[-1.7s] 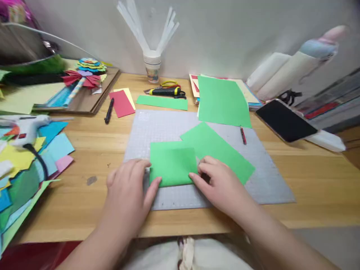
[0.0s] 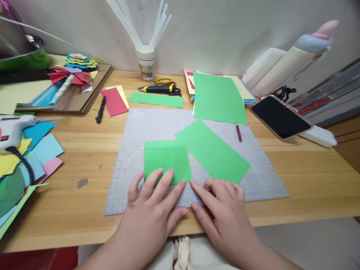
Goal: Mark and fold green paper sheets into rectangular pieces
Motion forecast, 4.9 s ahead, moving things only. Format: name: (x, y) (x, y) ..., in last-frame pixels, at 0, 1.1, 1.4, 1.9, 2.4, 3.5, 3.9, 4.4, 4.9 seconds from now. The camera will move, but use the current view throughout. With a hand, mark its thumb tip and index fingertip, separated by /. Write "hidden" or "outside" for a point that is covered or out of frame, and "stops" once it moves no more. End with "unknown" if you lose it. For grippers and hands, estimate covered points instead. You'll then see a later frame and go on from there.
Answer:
green paper rectangle: (167, 161) (165, 162) (165, 162) (169, 162) (169, 161) (166, 163) (181, 208) (148, 186) (157, 172)
green paper rectangle: hidden hidden hidden hidden hidden hidden (185, 160) (189, 158) (190, 167)
left hand: (186, 205)/(185, 186) (156, 204)/(161, 192) (156, 203)/(161, 192) (163, 198)/(163, 195) (166, 200)/(170, 191) (160, 165)/(155, 147) (158, 180)/(160, 194) unknown
right hand: (197, 200)/(190, 183) (176, 200)/(170, 190) (185, 194)/(181, 190) (209, 193)/(197, 183) (198, 197)/(188, 182) (195, 194)/(187, 183) (212, 162)/(205, 146) (188, 138)/(182, 130) (199, 143)/(195, 143)

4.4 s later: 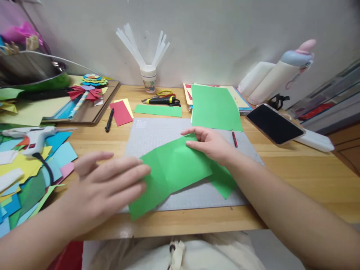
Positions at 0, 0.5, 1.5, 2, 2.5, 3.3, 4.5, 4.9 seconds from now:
green paper rectangle: (149, 187) (158, 175) (160, 176) (157, 173) (153, 173) (149, 174) (145, 183) (143, 191)
green paper rectangle: (186, 163) (188, 171) (188, 171) (188, 172) (207, 155) (150, 129) stops
red and black pencil: (235, 140) (235, 140) (235, 140) (235, 140) (235, 140) (235, 140) (233, 134) (277, 125)
right hand: (185, 144)/(180, 137) (197, 149)/(193, 149) (198, 150)/(198, 144) (204, 168)/(201, 150) (223, 156)/(220, 146) (158, 126)/(159, 125) (229, 140)/(231, 136) (260, 129)/(253, 129)

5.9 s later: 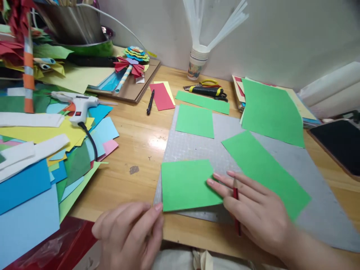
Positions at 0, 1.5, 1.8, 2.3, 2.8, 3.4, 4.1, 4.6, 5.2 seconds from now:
red and black pencil: (237, 205) (230, 170) (211, 161) (203, 157) (200, 158) (200, 157) (201, 156) stops
left hand: (149, 213)/(157, 208) (166, 221)/(179, 209) (159, 219)/(167, 209) (154, 226)/(166, 208) (155, 228)/(166, 207) (154, 228)/(165, 206) (153, 227)/(167, 203) (152, 225)/(167, 203) (155, 226)/(168, 204)
right hand: (233, 202)/(219, 207) (211, 170)/(228, 171) (197, 167)/(214, 166) (197, 163)/(213, 163) (196, 163)/(213, 162) (197, 164)/(212, 162) (197, 163)/(211, 161) stops

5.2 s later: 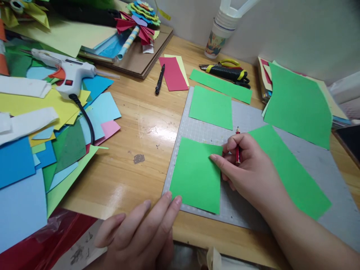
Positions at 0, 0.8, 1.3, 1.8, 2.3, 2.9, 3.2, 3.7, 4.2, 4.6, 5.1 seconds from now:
red and black pencil: (238, 149) (237, 148) (238, 148) (258, 152) (271, 174) (249, 232) (247, 232) (244, 232) (245, 233) (277, 201) (200, 125)
left hand: (162, 224)/(178, 201) (161, 223)/(176, 202) (163, 221)/(178, 202) (182, 216)/(183, 210) (203, 189)/(187, 199) (199, 193)/(187, 198) (201, 191)/(189, 198) (202, 192)/(189, 198) (200, 194)/(188, 198) (189, 198)/(188, 200) (186, 196)/(189, 190)
right hand: (212, 156)/(228, 153) (212, 155)/(227, 152) (212, 155)/(226, 152) (243, 144)/(240, 145) (253, 164)/(237, 172) (226, 222)/(226, 228) (223, 222)/(225, 228) (219, 217)/(223, 228) (219, 220)/(223, 229) (253, 195)/(253, 205) (186, 130)/(189, 132)

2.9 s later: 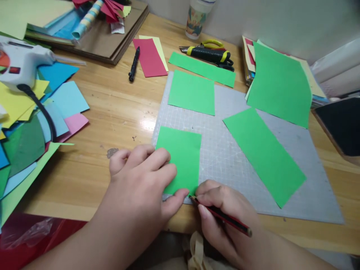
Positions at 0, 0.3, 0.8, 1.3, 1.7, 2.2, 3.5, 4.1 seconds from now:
green paper rectangle: (178, 160) (178, 160) (179, 160) (179, 160) (176, 161) (174, 169) (175, 174) (175, 176)
red and black pencil: (222, 216) (220, 216) (217, 216) (218, 217) (245, 184) (171, 111) (172, 140) (172, 140)
left hand: (180, 183)/(165, 190) (181, 181)/(167, 189) (181, 182)/(167, 189) (180, 184)/(166, 189) (165, 189)/(166, 191) (163, 188)/(168, 181) stops
right hand: (202, 209)/(199, 215) (199, 209)/(199, 215) (196, 205)/(198, 215) (197, 208)/(198, 216) (224, 180)/(224, 189) (159, 119)/(161, 121) (161, 149)/(161, 151) (163, 150)/(162, 151)

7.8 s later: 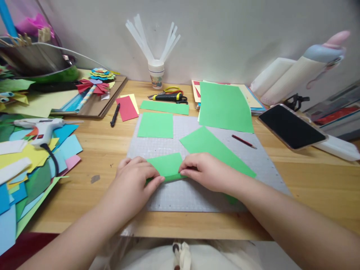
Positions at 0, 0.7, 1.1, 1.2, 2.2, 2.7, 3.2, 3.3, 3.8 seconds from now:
green paper rectangle: (165, 167) (167, 166) (167, 162) stops
left hand: (162, 177)/(159, 185) (163, 172)/(159, 177) (169, 179)/(180, 176) (170, 180)/(182, 176) (168, 181)/(182, 179) (167, 180)/(182, 178) (166, 180)/(183, 178) (167, 180)/(183, 178) (169, 180)/(183, 177)
right hand: (182, 170)/(180, 175) (197, 172)/(181, 171) (198, 171)/(181, 172) (198, 171)/(181, 172) (203, 168)/(183, 168) (204, 169)/(183, 168) (203, 168)/(182, 169) (203, 168)/(182, 169) (201, 171)/(185, 176)

